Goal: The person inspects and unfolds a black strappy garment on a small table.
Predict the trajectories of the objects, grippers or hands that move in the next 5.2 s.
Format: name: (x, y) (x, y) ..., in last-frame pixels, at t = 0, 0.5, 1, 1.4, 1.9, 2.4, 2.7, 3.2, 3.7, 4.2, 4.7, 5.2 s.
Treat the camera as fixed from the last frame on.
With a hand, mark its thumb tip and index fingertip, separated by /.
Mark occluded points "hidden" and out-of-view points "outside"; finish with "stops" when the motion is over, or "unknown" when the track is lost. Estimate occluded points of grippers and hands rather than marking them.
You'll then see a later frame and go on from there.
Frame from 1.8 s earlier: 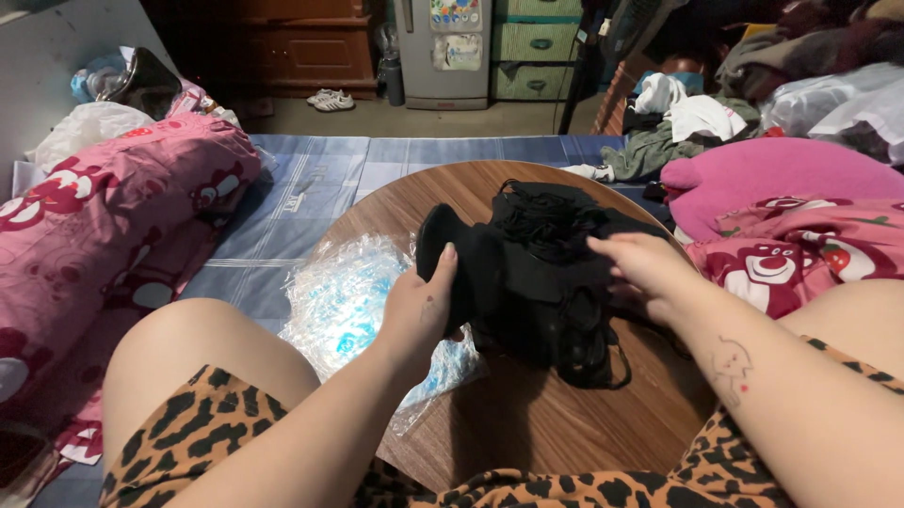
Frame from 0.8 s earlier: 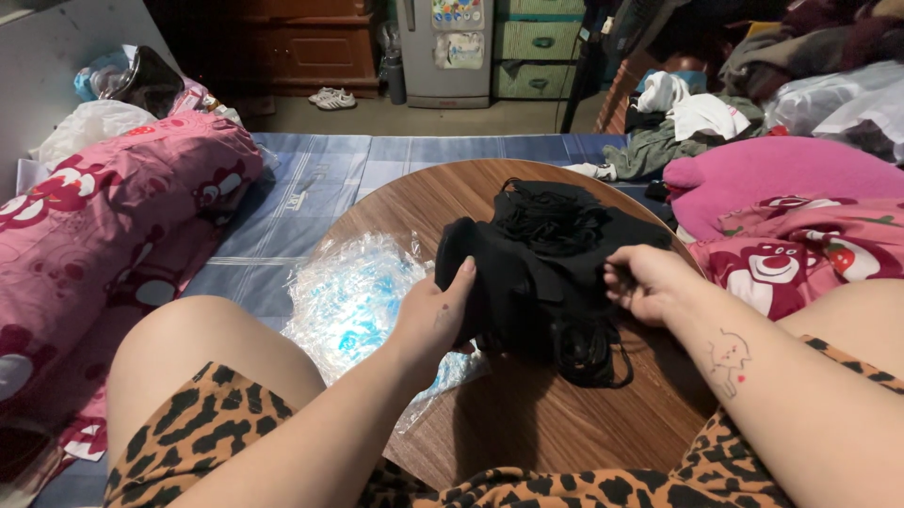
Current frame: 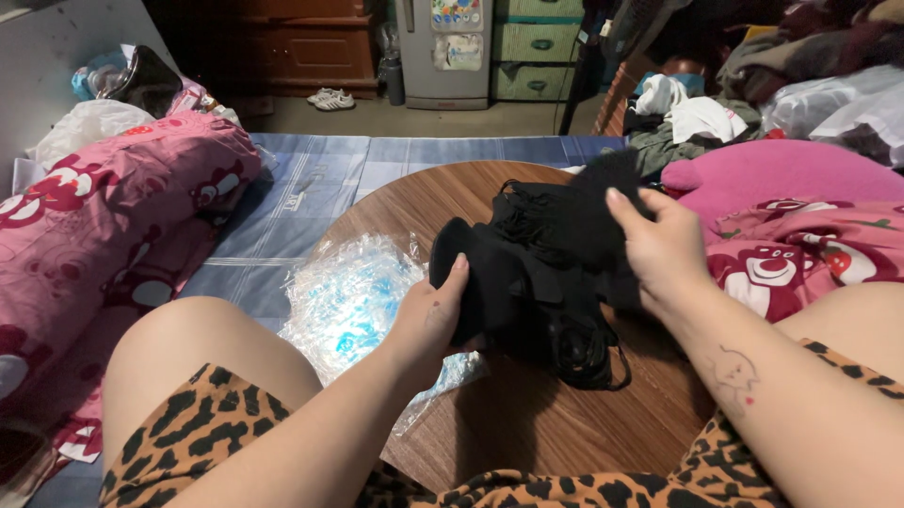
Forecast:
stack of black face masks: (472, 279) (474, 288) (502, 295) (507, 294) (509, 298) (516, 302) (515, 300) (498, 287) (526, 295) (532, 289) stops
black face mask: (600, 219) (516, 281) (512, 291) hidden hidden hidden hidden hidden hidden hidden hidden hidden
left hand: (470, 251)/(481, 290) (468, 246)/(499, 288) (438, 228)/(493, 269) (506, 266)/(505, 296) (512, 279)/(508, 312) (524, 283)/(515, 321) (517, 285)/(505, 319) (482, 259)/(481, 295) (528, 283)/(518, 323) (377, 290)/(349, 303) (398, 360)/(351, 342) (397, 353)/(377, 351)
right hand: (607, 192)/(614, 189) (509, 258)/(515, 242) (507, 260)/(513, 238) (506, 264)/(515, 241) (519, 262)/(516, 248) (517, 281)/(517, 272) (525, 285)/(526, 277) (555, 304)/(549, 284) (523, 282)/(508, 271) (533, 265)/(525, 257) (537, 264)/(529, 259) (533, 266)/(531, 269)

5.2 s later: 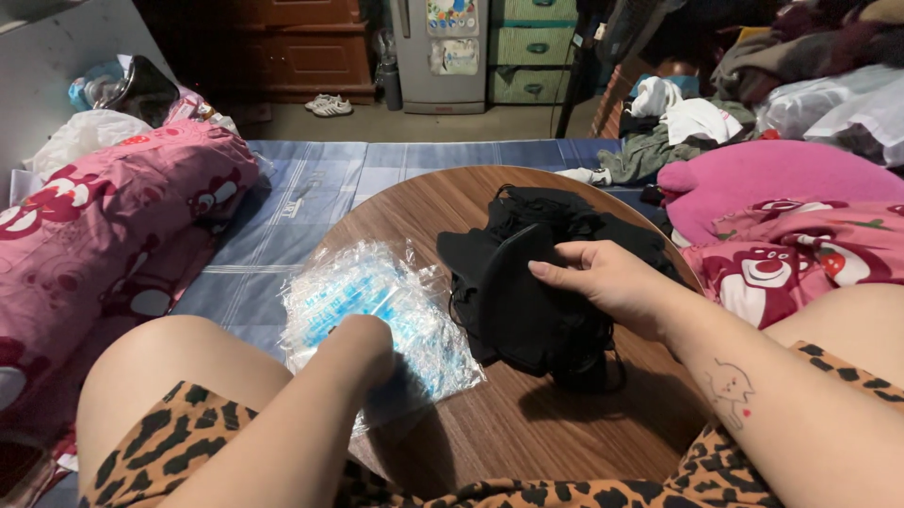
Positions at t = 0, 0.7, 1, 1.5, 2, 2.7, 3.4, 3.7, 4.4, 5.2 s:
stack of black face masks: (528, 296) (529, 299) (528, 301) (529, 300) (486, 298) (525, 274) (513, 287) (513, 288) (513, 295) (510, 299)
clear plastic bag with blue print: hidden (379, 330) (379, 332) (386, 329) (465, 232) (476, 281) (460, 259) (463, 246) (454, 270) (446, 250)
left hand: (394, 359)/(375, 357) (394, 352)/(381, 343) (393, 328)/(383, 319) (394, 282)/(382, 309) (468, 279)/(474, 260) (488, 302)/(480, 324) (464, 271)/(473, 262) (448, 250)/(410, 237) (422, 236)/(433, 258) (376, 258)/(404, 263)
right hand: (528, 270)/(525, 273) (529, 274)/(527, 275) (529, 274)/(525, 276) (532, 273)/(530, 274) (505, 267)/(482, 252) (538, 234)/(527, 250) (521, 250)/(523, 264) (521, 256)/(520, 266) (518, 264)/(514, 272) (508, 269)/(511, 279)

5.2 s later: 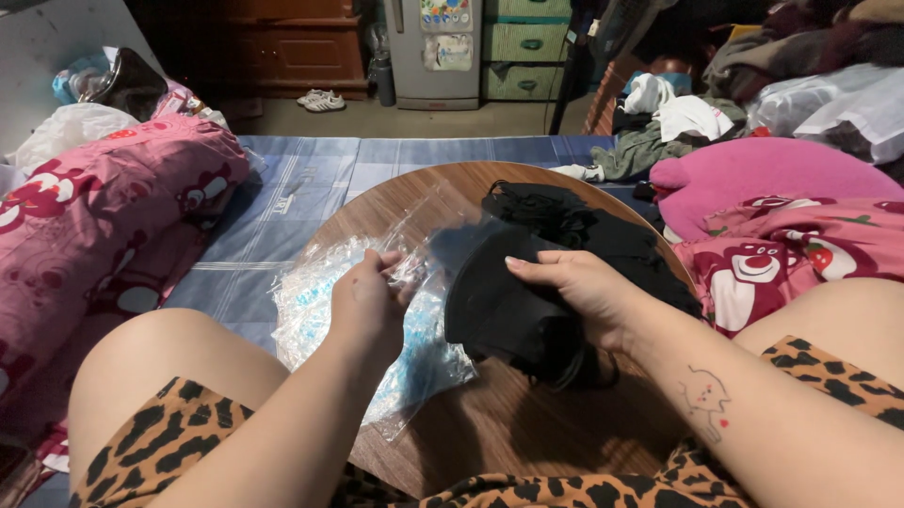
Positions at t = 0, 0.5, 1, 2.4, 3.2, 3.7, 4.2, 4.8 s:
stack of black face masks: (506, 296) (519, 296) (523, 291) (506, 310) (526, 302) (522, 297) (521, 296) (499, 278)
clear plastic bag with blue print: (441, 247) (454, 261) (401, 206) (471, 240) (475, 238) (481, 244) (501, 254) (502, 272)
left hand: (370, 256)/(398, 261) (413, 226)/(444, 242) (373, 207)/(395, 197) (468, 255)/(487, 241) (490, 278)/(505, 258) (499, 277)/(512, 259) (511, 275)/(522, 261) (568, 316)/(585, 294)
right hand: (504, 267)/(506, 277) (507, 265)/(510, 273) (515, 266)/(514, 245) (495, 296)/(499, 286) (526, 253)/(523, 258) (507, 264)/(508, 261) (503, 266)/(504, 273) (538, 269)/(535, 286)

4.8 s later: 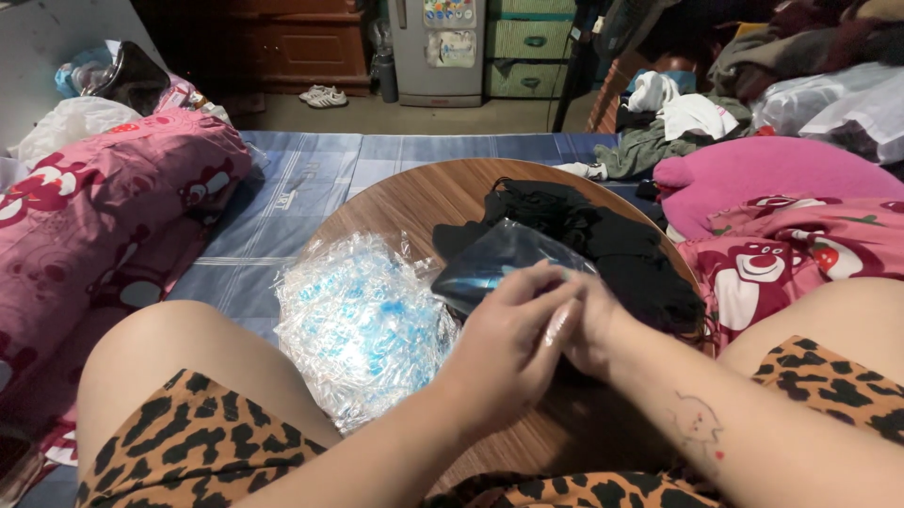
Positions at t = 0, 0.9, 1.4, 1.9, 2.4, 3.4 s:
stack of black face masks: (501, 275) (502, 287) (501, 297) (481, 239) (503, 256) (481, 238)
clear plastic bag with blue print: (506, 268) (526, 293) (529, 302) (489, 232) (503, 242) (481, 240)
left hand: (572, 312)/(590, 291) (457, 241)/(461, 259) (492, 275)/(487, 289) (431, 224)/(447, 228) (486, 245)/(488, 239) (463, 228)/(458, 238)
right hand: (541, 267)/(538, 284) (504, 296)/(507, 282) (488, 305)/(501, 305) (555, 240)/(544, 254) (538, 218)/(524, 228) (582, 208)/(527, 254)

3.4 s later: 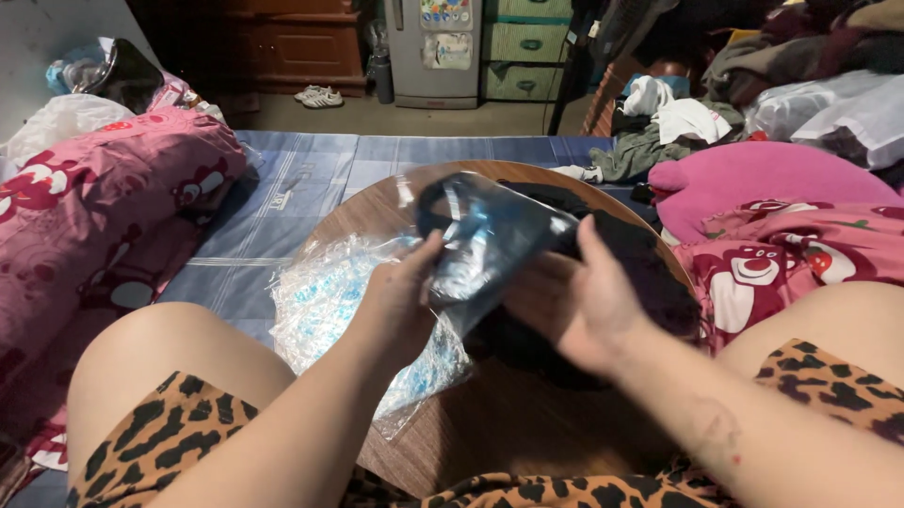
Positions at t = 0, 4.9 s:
left hand: (466, 230)/(460, 240) (452, 456)/(420, 472)

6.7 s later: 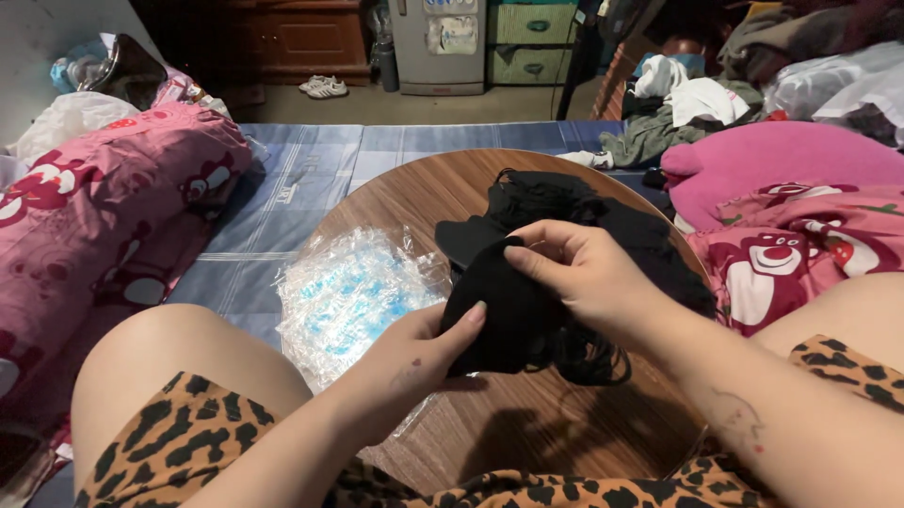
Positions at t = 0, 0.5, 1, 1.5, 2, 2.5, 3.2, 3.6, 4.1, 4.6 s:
black face mask: (501, 308) (476, 303) (450, 289) (453, 289) (457, 293) (458, 294) (456, 298) (442, 306) (460, 314) (458, 303)
black face mask: (657, 275) (657, 275) (657, 275) (657, 275) (657, 275) (635, 271) (587, 202) (463, 271) (499, 275) (528, 264)
left hand: (484, 303)/(504, 326) (446, 283)/(476, 295) (418, 272)/(453, 283) (421, 277)/(451, 293) (427, 281)/(456, 297) (430, 283)/(459, 300) (434, 279)/(463, 291) (399, 247)/(472, 281) (456, 279)/(477, 290) (447, 266)/(484, 268)
right hand: (510, 254)/(502, 253) (514, 297)/(504, 273) (583, 256)/(583, 257) (625, 274)/(675, 264) (643, 258)/(682, 236) (606, 269)/(624, 250) (578, 209)/(597, 189) (467, 335)/(470, 311) (517, 246)/(516, 232) (542, 222)/(539, 216)

